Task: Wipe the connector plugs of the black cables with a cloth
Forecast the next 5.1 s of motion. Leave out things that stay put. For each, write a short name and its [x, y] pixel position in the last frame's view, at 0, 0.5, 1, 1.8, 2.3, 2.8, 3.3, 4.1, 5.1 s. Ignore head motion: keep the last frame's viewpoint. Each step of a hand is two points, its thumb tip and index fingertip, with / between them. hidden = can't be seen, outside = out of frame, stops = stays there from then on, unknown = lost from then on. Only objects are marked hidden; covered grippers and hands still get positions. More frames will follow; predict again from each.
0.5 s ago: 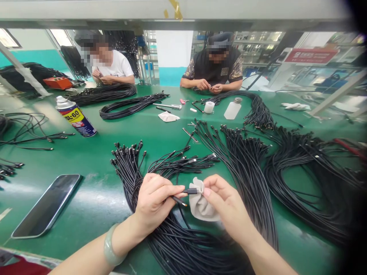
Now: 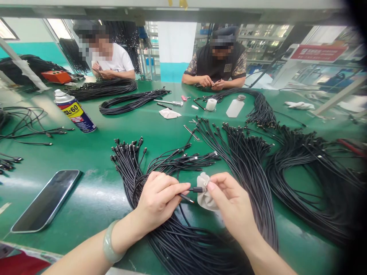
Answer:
white wiping cloth: [205, 194] [202, 199] [203, 201] [202, 198] [201, 201] [201, 208] [201, 210] [201, 210] [202, 202]
right hand: [208, 182]/[208, 186] [203, 183]/[203, 190] [203, 184]/[207, 191] [206, 180]/[207, 188] [201, 187]/[204, 192] [195, 197]/[202, 196] [195, 198]/[202, 198] [195, 196]/[201, 198] [198, 193]/[202, 193]

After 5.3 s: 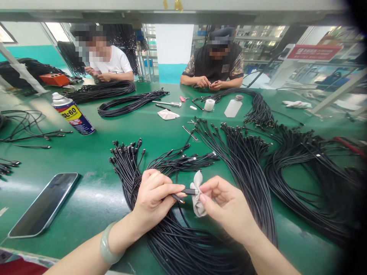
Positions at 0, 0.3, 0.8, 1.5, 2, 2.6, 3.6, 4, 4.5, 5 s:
white wiping cloth: [198, 197] [201, 195] [199, 202] [197, 207] [198, 211] [200, 211] [191, 201] [192, 203] [191, 201] [193, 205]
black cable with metal plugs: [180, 195] [182, 185] [181, 184] [186, 192] stops
left hand: [181, 189]/[185, 188] [175, 183]/[187, 177] [181, 186]/[187, 177] [186, 195]/[189, 191] [185, 196]/[191, 192] [186, 194]/[189, 190] [186, 192]/[187, 199] [186, 193]/[185, 201] stops
right hand: [197, 195]/[200, 194] [199, 186]/[204, 191] [196, 187]/[200, 191] [192, 193]/[197, 196] [193, 195]/[200, 199] [193, 192]/[200, 196] [192, 192]/[194, 193] [193, 191]/[194, 195] [191, 192]/[192, 193] [192, 193]/[195, 195]

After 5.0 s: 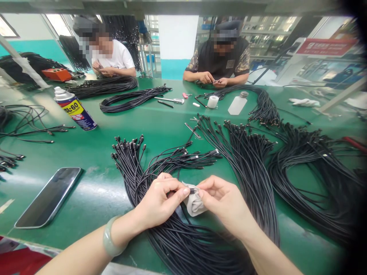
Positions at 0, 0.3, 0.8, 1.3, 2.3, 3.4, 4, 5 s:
white wiping cloth: [195, 202] [196, 203] [193, 199] [199, 185] [206, 182] [209, 185] [206, 188] [182, 174]
black cable with metal plugs: [190, 191] [190, 192] [190, 191] [180, 159] hidden hidden [135, 144] [175, 163]
left hand: [188, 191]/[188, 201] [188, 190]/[187, 200] [187, 190]/[188, 200] [173, 171]/[180, 157] [165, 164]/[159, 166] [125, 163]/[122, 175] [147, 143]/[146, 146] [168, 168]/[168, 169]
right hand: [194, 191]/[197, 193] [195, 191]/[200, 193] [194, 191]/[196, 192] [205, 182]/[205, 182] [213, 178]/[214, 177] [216, 180]/[216, 176] [209, 171]/[206, 176] [178, 159]/[183, 164]

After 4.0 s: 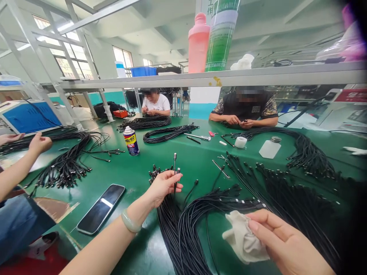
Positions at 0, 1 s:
white wiping cloth: [245, 237] [219, 213]
black cable with metal plugs: [175, 174] [210, 200]
left hand: [186, 175]/[182, 178] [205, 204]/[203, 205]
right hand: [247, 217]/[244, 223] [215, 196]/[219, 202]

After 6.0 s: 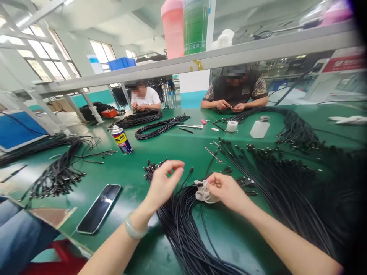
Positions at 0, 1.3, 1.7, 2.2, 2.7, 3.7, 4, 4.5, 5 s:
right hand: [204, 186]/[207, 187] [206, 190]/[210, 197] [211, 181]/[213, 190] [208, 186]/[211, 193] [208, 182]/[209, 190] [207, 185]/[211, 193] [208, 183]/[212, 192] [206, 186]/[211, 194] [205, 185]/[211, 193]

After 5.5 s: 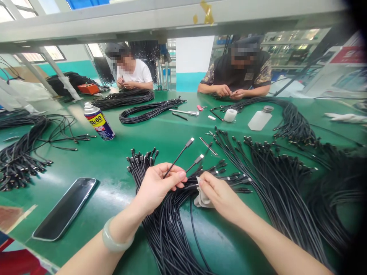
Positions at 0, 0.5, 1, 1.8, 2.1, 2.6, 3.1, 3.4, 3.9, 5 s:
white wiping cloth: [203, 197] [209, 185] [213, 183] [208, 193] [209, 194] [206, 197] [207, 193] [206, 194] [202, 194] [205, 202]
black cable with metal plugs: [181, 161] [186, 163] [194, 172] [201, 191] [197, 184] [198, 188] [194, 180] [195, 181] stops
left hand: [188, 173]/[183, 174] [190, 177]/[185, 177] [189, 184]/[190, 185] [196, 194]/[201, 189] [196, 190]/[197, 190] [194, 192]/[199, 189] [193, 187]/[194, 186] stops
right hand: [199, 179]/[204, 190] [214, 171]/[209, 178] [221, 168]/[215, 177] [208, 184]/[206, 191] [215, 178]/[211, 190] [206, 185]/[205, 194] [209, 179]/[207, 187] [209, 177]/[208, 176] [205, 182]/[204, 194] [204, 183]/[207, 195]

